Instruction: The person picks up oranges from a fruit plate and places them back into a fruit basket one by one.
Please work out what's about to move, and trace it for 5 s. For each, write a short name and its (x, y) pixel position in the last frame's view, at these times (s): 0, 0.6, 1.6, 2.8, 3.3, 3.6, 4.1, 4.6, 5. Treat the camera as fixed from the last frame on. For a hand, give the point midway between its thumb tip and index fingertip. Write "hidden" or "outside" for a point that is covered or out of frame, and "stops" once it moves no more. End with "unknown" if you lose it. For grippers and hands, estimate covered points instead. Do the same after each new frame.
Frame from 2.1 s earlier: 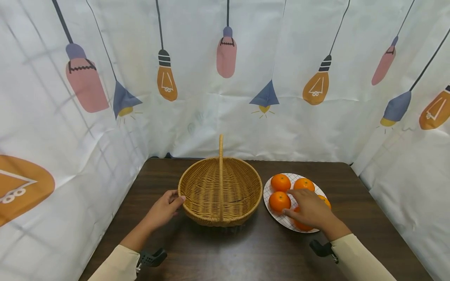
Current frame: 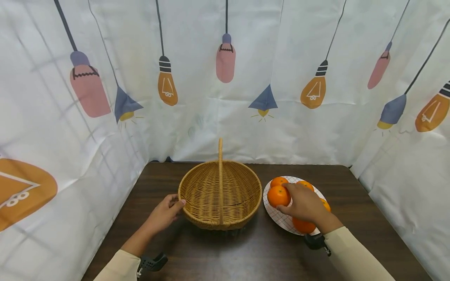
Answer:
orange: (278, 197) (274, 187) (264, 181) (251, 188) (253, 190) (253, 195) (223, 202) stops
right hand: (274, 199) (271, 189) (259, 181) (244, 187) (243, 189) (243, 189) (247, 190) (255, 193) (265, 195)

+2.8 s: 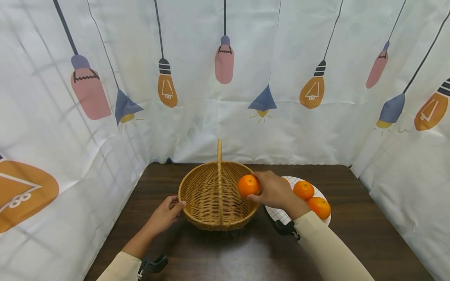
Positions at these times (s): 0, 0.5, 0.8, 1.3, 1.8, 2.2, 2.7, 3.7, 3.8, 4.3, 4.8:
orange: (248, 187) (248, 188) (247, 193) (221, 202) stops
right hand: (243, 187) (243, 189) (243, 190) (246, 190) (255, 193) (265, 195) (277, 199) (297, 208) (298, 210) (300, 217) (299, 221)

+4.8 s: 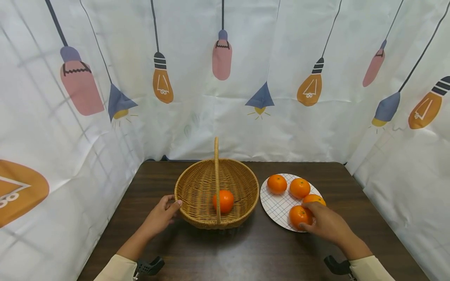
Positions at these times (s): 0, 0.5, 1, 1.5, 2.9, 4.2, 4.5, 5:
orange: (301, 218) (297, 218) (294, 216) (288, 212) (279, 191) (268, 183) (265, 182) (257, 182)
right hand: (296, 219) (291, 219) (287, 218) (281, 214) (271, 192) (259, 183) (256, 182) (248, 182)

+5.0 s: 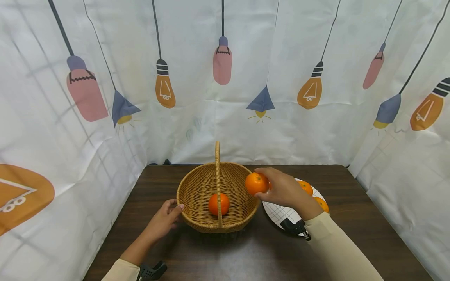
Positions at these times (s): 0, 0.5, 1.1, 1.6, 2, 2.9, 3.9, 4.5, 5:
orange: (256, 184) (252, 185) (250, 189) (211, 200) stops
right hand: (249, 185) (245, 187) (243, 190) (242, 190) (245, 191) (254, 194) (272, 200) (283, 203) (292, 204)

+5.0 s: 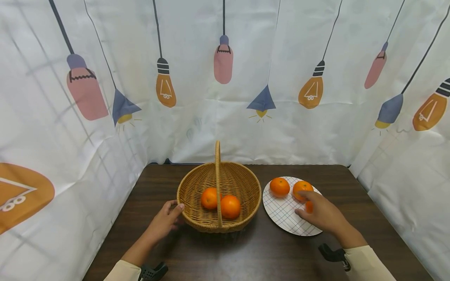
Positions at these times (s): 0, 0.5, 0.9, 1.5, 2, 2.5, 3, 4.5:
right hand: (293, 204) (300, 205) (304, 205) (311, 205) (314, 207) (315, 209) (315, 210) (310, 209)

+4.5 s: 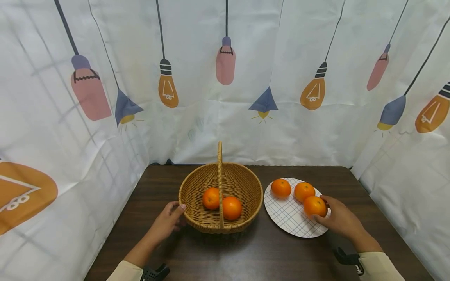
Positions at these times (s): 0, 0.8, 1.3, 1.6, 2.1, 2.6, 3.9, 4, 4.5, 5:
orange: (315, 208) (310, 202) (303, 197) (298, 195) (293, 193) (287, 191) (274, 185) (272, 185) (270, 184) (264, 183)
right hand: (312, 210) (305, 203) (298, 198) (294, 196) (288, 194) (283, 191) (270, 185) (269, 185) (265, 184) (260, 183)

